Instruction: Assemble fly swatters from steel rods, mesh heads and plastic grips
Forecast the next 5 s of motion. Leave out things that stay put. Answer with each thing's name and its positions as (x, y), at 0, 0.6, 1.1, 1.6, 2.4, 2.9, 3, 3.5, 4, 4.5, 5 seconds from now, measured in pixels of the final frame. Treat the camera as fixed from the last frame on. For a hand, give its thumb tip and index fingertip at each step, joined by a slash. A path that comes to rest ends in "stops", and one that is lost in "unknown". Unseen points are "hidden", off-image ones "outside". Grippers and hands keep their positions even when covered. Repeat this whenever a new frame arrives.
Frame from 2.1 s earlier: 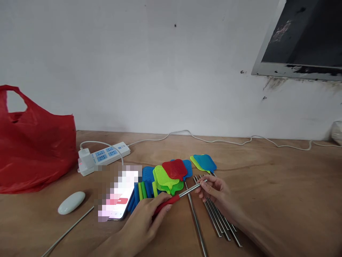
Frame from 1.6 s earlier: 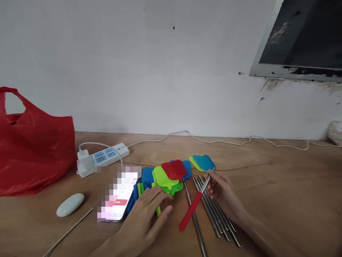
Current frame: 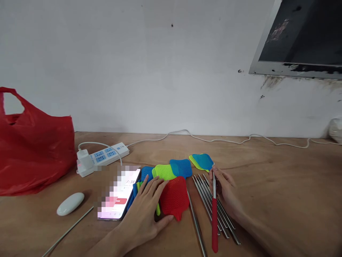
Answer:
steel rod with red grip: (214, 205) (225, 216) (223, 219) (227, 217) (226, 225) (225, 227) (226, 228) (225, 227) (225, 210) (178, 201) (172, 199)
red mesh swatter head: (174, 197) (173, 193) (175, 198) (166, 183) (167, 185) (168, 187) (169, 189) (170, 186) (202, 156) (213, 161) (212, 164)
left hand: (170, 213)/(171, 182) (172, 212)/(166, 177) (170, 198)/(169, 185) (161, 182)/(161, 173) (163, 185)/(164, 181) (164, 187)/(163, 184) (165, 188)/(164, 183) (164, 186)/(164, 178) (165, 187)/(167, 192) (175, 210)/(175, 210) (170, 204)/(170, 209)
right hand: (212, 167)/(212, 179) (197, 181)/(195, 198) (191, 193)/(195, 202) (197, 188)/(196, 209) (192, 201)/(191, 221) (190, 206)/(189, 221) (189, 206)/(188, 221) (189, 198)/(190, 216) (211, 167)/(210, 182) (202, 176)/(193, 179) (204, 174)/(206, 176)

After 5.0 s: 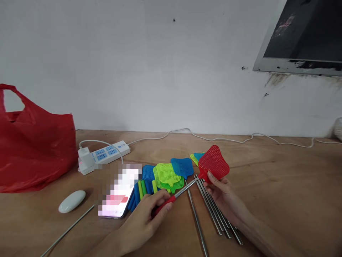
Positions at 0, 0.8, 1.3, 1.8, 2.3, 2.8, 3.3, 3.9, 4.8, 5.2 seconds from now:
steel rod with red grip: (174, 198) (169, 205) (171, 215) (172, 213) (172, 210) (170, 207) (169, 209) (166, 209) (173, 195) (173, 193)
red mesh swatter head: (214, 163) (208, 176) (211, 184) (211, 182) (216, 168) (209, 164) (214, 169) (203, 175) (212, 168) (212, 166)
left hand: (171, 204)/(172, 208) (171, 206)/(167, 216) (176, 214)/(164, 227) (179, 211)/(165, 226) (179, 211)/(167, 227) (173, 209)/(161, 222) (172, 211)/(160, 223) (171, 210)/(162, 224) (169, 201)/(167, 211) (170, 199)/(166, 214)
right hand: (206, 173)/(207, 175) (208, 180)/(207, 168) (197, 195)/(191, 198) (195, 193)/(192, 196) (203, 179)/(200, 181) (213, 178)/(206, 161) (219, 159)/(215, 155) (210, 171)/(206, 158) (218, 164)/(218, 157) (220, 162)/(222, 162)

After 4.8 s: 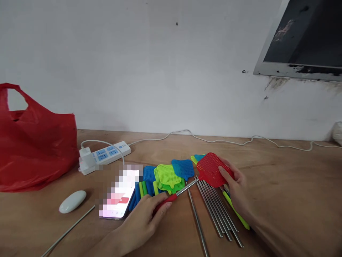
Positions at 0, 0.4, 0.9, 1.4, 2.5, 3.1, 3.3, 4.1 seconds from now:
steel rod with red grip: (174, 196) (175, 194) (188, 202) (240, 202) (238, 201) (239, 198) stops
red mesh swatter head: (214, 170) (214, 167) (221, 166) (207, 156) (208, 162) stops
steel rod: (197, 219) (197, 219) (197, 219) (197, 219) (197, 219) (199, 220) (203, 222) (209, 205)
blue plastic grip: hidden hidden hidden hidden (150, 188) (150, 188) (150, 188) (153, 201)
left hand: (170, 203)/(168, 213) (171, 200)/(167, 215) (174, 208)/(169, 225) (175, 210)/(166, 224) (173, 211)/(166, 226) (166, 199)/(166, 207) (164, 194)/(163, 182) (159, 198)/(159, 177)
right hand: (219, 166)/(219, 159) (221, 164)/(223, 164) (205, 178)/(200, 183) (214, 167)/(215, 176) (211, 174)/(215, 181) (196, 210)/(203, 214) (199, 214)/(206, 217) (202, 191)/(208, 197)

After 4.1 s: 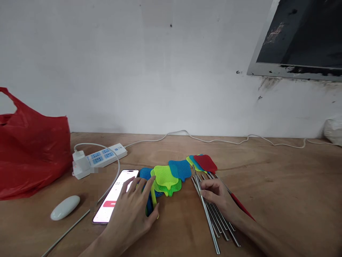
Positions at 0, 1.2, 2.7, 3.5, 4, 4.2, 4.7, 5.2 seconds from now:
steel rod: (205, 205) (211, 192) (188, 198) (178, 197) stops
blue plastic grip: (149, 203) (163, 208) (171, 217) (165, 224) (164, 225) (164, 226) (164, 227) (162, 230)
blue mesh swatter head: (180, 170) (180, 170) (180, 170) (180, 170) (176, 176) (179, 179) (182, 175) (199, 163)
left hand: (155, 200)/(156, 178) (164, 211)/(174, 205) (182, 208)/(177, 223) (174, 203)/(171, 225) (174, 202)/(168, 226) (174, 202)/(168, 227) (175, 202)/(171, 228) (175, 203)/(173, 227)
right hand: (198, 191)/(204, 198) (203, 179)/(207, 187) (202, 177)/(199, 182) (196, 186)/(188, 175) (190, 196)/(182, 188) (189, 199)/(183, 182) (197, 186)/(185, 177) (206, 168)/(208, 170)

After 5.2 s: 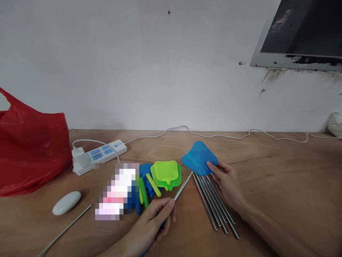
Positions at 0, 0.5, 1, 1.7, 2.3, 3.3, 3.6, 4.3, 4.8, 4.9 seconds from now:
steel rod: (178, 194) (180, 196) (180, 199) (180, 201) (179, 203) (183, 201) (184, 199) (184, 199) (179, 203) (180, 204)
blue mesh swatter head: (199, 158) (208, 161) (210, 164) (209, 164) (207, 168) (216, 162) (218, 158) (218, 158) (206, 169) (207, 168)
left hand: (175, 199)/(173, 221) (178, 201)/(175, 223) (180, 204)/(173, 226) (182, 205)/(174, 227) (181, 207)/(173, 231) (182, 207)/(170, 230) (181, 207)/(170, 229) (181, 208)/(169, 231) (180, 205)/(174, 228) (181, 205)/(177, 228)
right hand: (206, 163)/(208, 165) (202, 170)/(203, 167) (202, 171)/(204, 168) (201, 174)/(202, 172) (197, 181)/(199, 181) (201, 176)/(201, 178) (206, 168)/(206, 171) (207, 167)/(207, 170) (194, 183)/(192, 186) (196, 180)/(195, 184)

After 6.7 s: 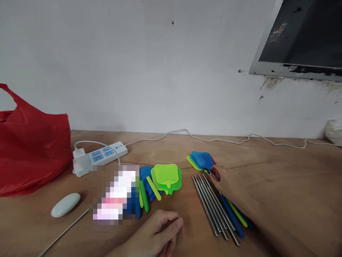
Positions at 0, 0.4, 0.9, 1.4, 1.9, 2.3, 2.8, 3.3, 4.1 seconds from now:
steel rod: (220, 205) (220, 205) (219, 203) (220, 203) (216, 191) (214, 190) (205, 186) (192, 190) (183, 203)
lime green plastic grip: (153, 188) (153, 188) (153, 188) (153, 188) (157, 191) (161, 195) (168, 211) stops
left hand: (187, 218)/(180, 241) (185, 218)/(178, 238) (163, 194)/(160, 178) (162, 196)/(156, 175) (162, 196)/(158, 175) (159, 198)/(171, 183) (174, 213)/(174, 222) (174, 213)/(171, 227) (175, 212)/(173, 228)
right hand: (210, 173)/(210, 173) (211, 183)/(212, 185) (211, 187)/(214, 190) (211, 187)/(215, 190) (210, 173)/(217, 179) (209, 170)/(211, 179) (207, 169)/(207, 175) (202, 176)/(202, 177) (187, 205)/(191, 200)

